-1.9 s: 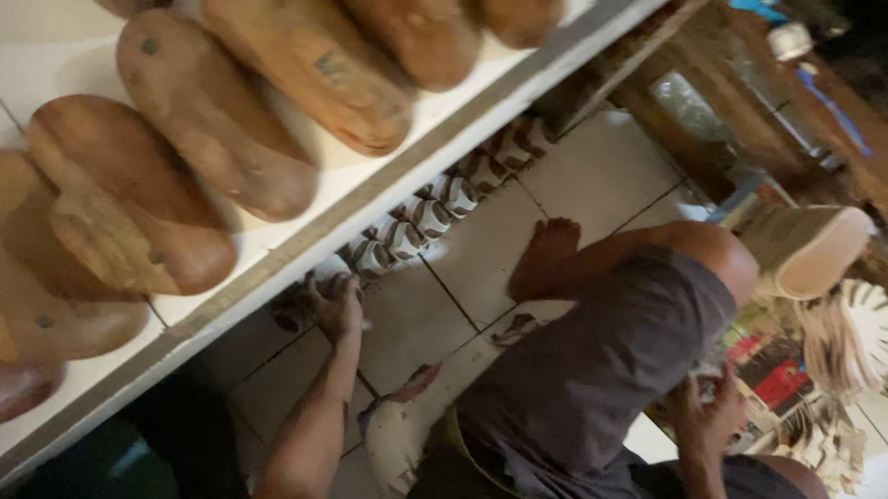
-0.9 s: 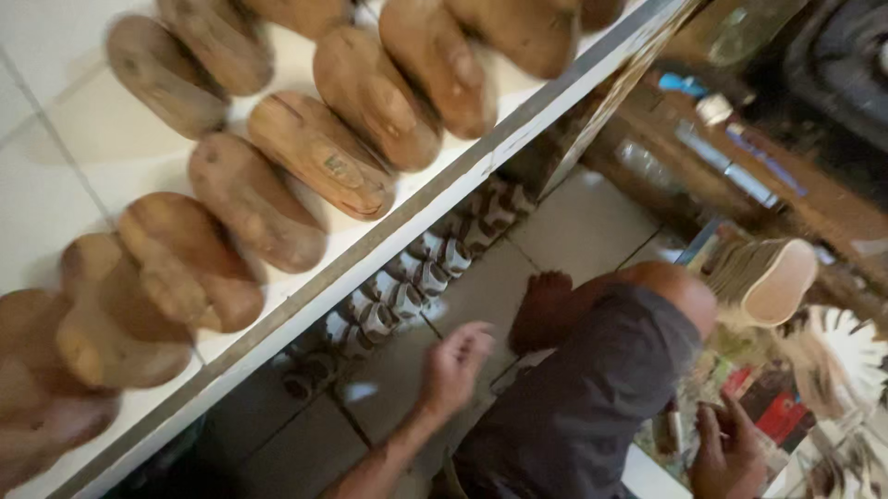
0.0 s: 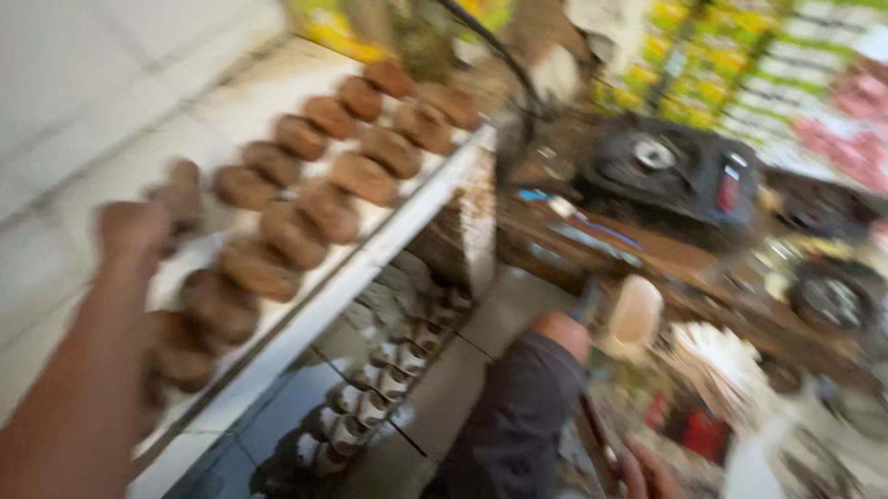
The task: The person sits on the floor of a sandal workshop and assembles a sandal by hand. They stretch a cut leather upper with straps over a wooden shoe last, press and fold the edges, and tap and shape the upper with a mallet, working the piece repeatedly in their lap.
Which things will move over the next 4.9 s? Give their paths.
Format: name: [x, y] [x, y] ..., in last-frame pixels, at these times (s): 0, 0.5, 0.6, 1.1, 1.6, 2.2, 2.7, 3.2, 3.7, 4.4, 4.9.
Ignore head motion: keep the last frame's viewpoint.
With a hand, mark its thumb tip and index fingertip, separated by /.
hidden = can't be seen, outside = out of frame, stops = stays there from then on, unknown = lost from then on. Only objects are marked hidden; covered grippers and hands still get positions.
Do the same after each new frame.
wooden shoe last: [164, 211] [608, 466] [627, 461] [569, 415] [628, 413] stops
wooden shoe last: [186, 191] [645, 490] outside outside [655, 498] outside outside [666, 490] [692, 471] [675, 483] outside
cream-edged tan insole: [635, 310] [635, 310] [635, 310] [635, 310] [635, 310] [644, 329] [647, 329] [592, 393] [699, 425] [681, 440] outside
left hand: [176, 178]/[175, 218] [591, 469]/[605, 459] [615, 468]/[632, 458] [583, 431]/[588, 416] [654, 371]/[647, 350] [656, 319]/[655, 289] [665, 314]/[655, 256] [571, 401]/[578, 378] outside/[670, 437] outside/[664, 425] outside
right hand: [612, 430]/[610, 415] [678, 476]/[642, 452] outside/[671, 487] outside/[690, 490] [673, 494]/[673, 482] outside/[678, 491] outside outside/[674, 474] outside/[736, 497] outside outside

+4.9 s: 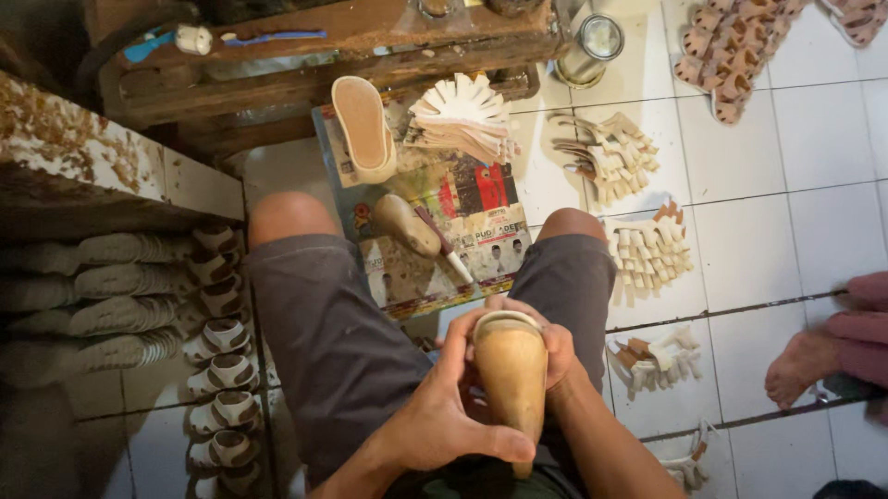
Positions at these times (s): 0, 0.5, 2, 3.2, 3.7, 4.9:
wooden shoe last: [512, 381] [477, 318] [481, 174] [497, 196] [483, 266] [460, 459]
cream-edged tan insole: [506, 322] [464, 260] [480, 148] [513, 173] [493, 220] hidden
cream leather upper with straps: [461, 108] [461, 108] [456, 92] [563, 199] [555, 252] [458, 409]
left hand: [522, 449]/[499, 312] [506, 378]/[442, 259] [512, 193]/[473, 145] [516, 223]/[457, 139] [509, 318]/[440, 209] outside/[451, 360]
right hand: [553, 338]/[493, 321] [523, 324]/[513, 293] [448, 114]/[452, 97] [507, 269]/[544, 222] [502, 322]/[534, 284] [470, 426]/[467, 386]

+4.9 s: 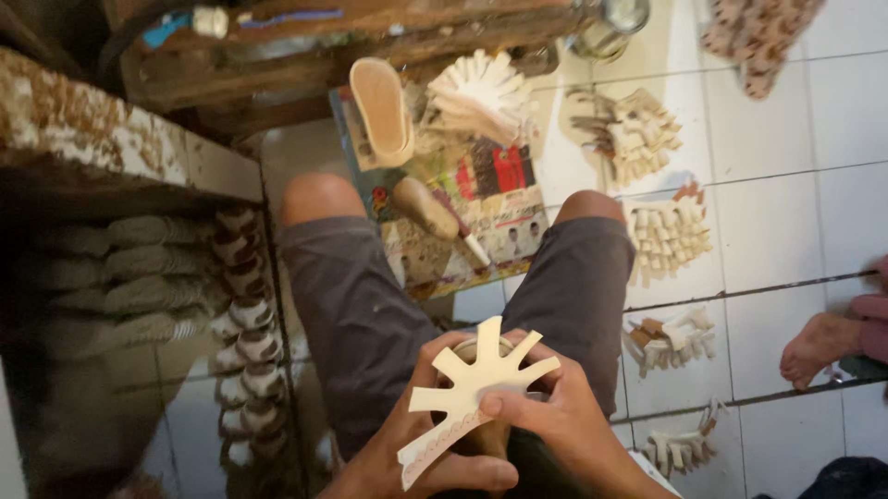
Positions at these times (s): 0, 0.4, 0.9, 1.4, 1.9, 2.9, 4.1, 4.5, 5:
wooden shoe last: [483, 430] [475, 484] [472, 496] [467, 487] [465, 491] [465, 488] outside outside outside
cream-edged tan insole: hidden hidden [455, 408] [447, 406] [445, 407] [445, 404] [436, 428] [419, 427] [409, 443]
cream leather upper with straps: [480, 384] [470, 430] [471, 444] [466, 432] [465, 434] [465, 432] [433, 472] [422, 470] [420, 486]
left hand: [499, 469]/[473, 338] [475, 483]/[459, 381] [455, 485]/[460, 396] [456, 458]/[458, 410] [455, 474]/[455, 412] [457, 466]/[458, 410] outside/[408, 437] outside/[398, 426] outside/[395, 437]
right hand: [492, 400]/[488, 362] [478, 453]/[475, 408] [477, 467]/[474, 425] [480, 461]/[468, 423] [474, 464]/[464, 421] [475, 463]/[461, 419] [487, 468]/[483, 469] [493, 458]/[487, 471] [483, 462]/[476, 471]

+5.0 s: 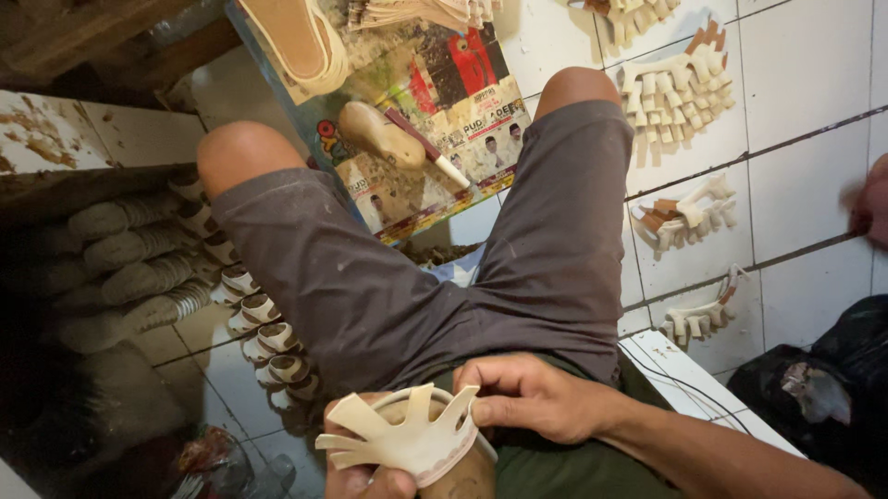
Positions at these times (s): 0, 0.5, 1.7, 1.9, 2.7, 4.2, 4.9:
wooden shoe last: [451, 469] [431, 474] [501, 441] [513, 435] [449, 394] [493, 424] [493, 428]
cream-edged tan insole: [400, 398] [414, 434] [506, 360] [518, 352] [431, 304] [495, 337] hidden
cream leather upper with straps: [413, 441] [422, 480] [521, 397] [529, 393] [445, 341] [507, 370] [501, 378]
left hand: [406, 470]/[386, 392] [427, 469]/[403, 411] [489, 432]/[476, 401] [471, 407]/[474, 408] [411, 349]/[433, 326] [451, 376]/[461, 373] [449, 384]/[459, 379]
right hand: [472, 411]/[468, 417] [470, 442]/[447, 416] [544, 416]/[509, 364] [562, 408]/[517, 356] [459, 353]/[431, 307] [542, 373]/[489, 339] [538, 383]/[491, 340]

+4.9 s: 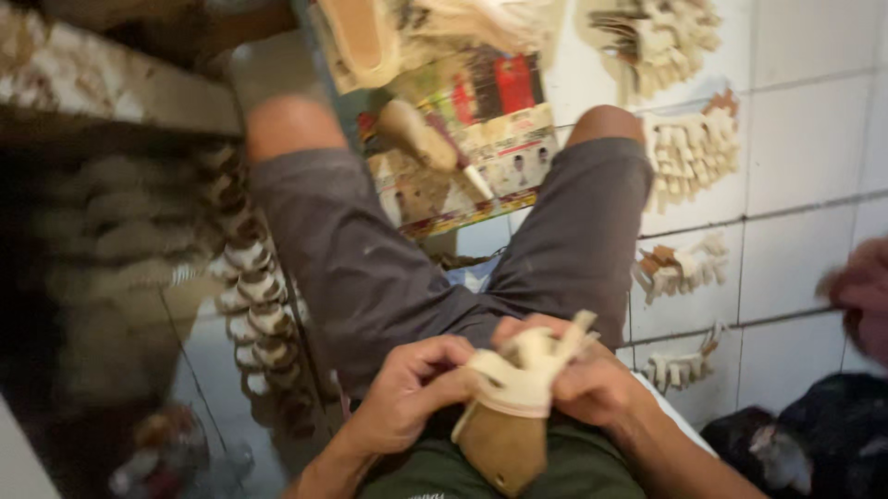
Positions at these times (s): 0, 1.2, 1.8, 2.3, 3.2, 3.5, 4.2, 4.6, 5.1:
wooden shoe last: [508, 427] [501, 469] [467, 423] [466, 436] [466, 440] [469, 442] [477, 464] [481, 477] [461, 454]
cream-edged tan insole: hidden [464, 473] [441, 358] [459, 366] [493, 381] [487, 398] [472, 439] [463, 464] [458, 394]
cream leather upper with straps: [522, 380] hidden [464, 390] [472, 404] [477, 420] [476, 419] [482, 464] [495, 480] [454, 441]
left hand: [469, 379]/[478, 376] outside/[508, 470] [465, 402]/[452, 352] [474, 417]/[468, 368] [473, 437]/[461, 387] [472, 440]/[460, 391] [449, 482]/[473, 455] [456, 492]/[473, 449] [440, 444]/[439, 392]
right hand: [561, 387]/[515, 342] outside [476, 422]/[457, 317] [479, 348]/[493, 348] [486, 357]/[480, 324] [504, 381]/[483, 355] [534, 474]/[503, 460] [524, 477]/[514, 452] [519, 396]/[476, 364]

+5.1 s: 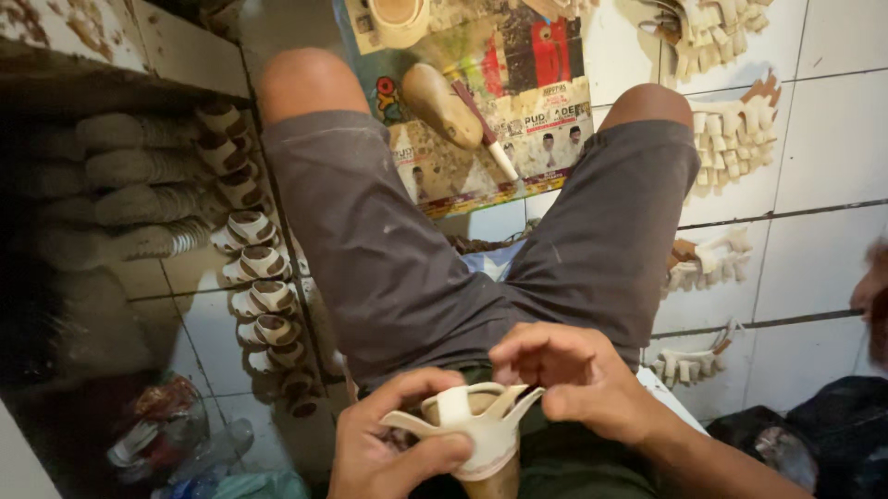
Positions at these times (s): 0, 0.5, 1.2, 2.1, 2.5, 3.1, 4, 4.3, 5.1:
wooden shoe last: [481, 455] [473, 457] [475, 467] [484, 446] [488, 451] [520, 483] [530, 446] [541, 447] [530, 454]
cream-edged tan insole: [480, 390] [460, 390] [480, 434] [491, 386] [475, 399] [501, 398] [537, 395] [554, 406] [563, 427]
cream leather upper with straps: [475, 439] [465, 439] [475, 474] [485, 433] [489, 440] [525, 474] [543, 436] [547, 445] [540, 450]
left hand: [459, 442]/[458, 385] [440, 447]/[434, 387] [463, 496]/[457, 419] [470, 449]/[469, 385] [479, 458]/[473, 387] [505, 493]/[517, 437] [501, 408]/[512, 390] [528, 422]/[588, 306] [489, 428]/[486, 430]
right hand: [555, 399]/[503, 359] [509, 387]/[501, 384] [510, 422]/[451, 359] [526, 383]/[527, 377] [513, 385]/[518, 391] [547, 454]/[477, 314] [591, 442]/[557, 373] [612, 448]/[572, 384] [567, 467]/[534, 410]

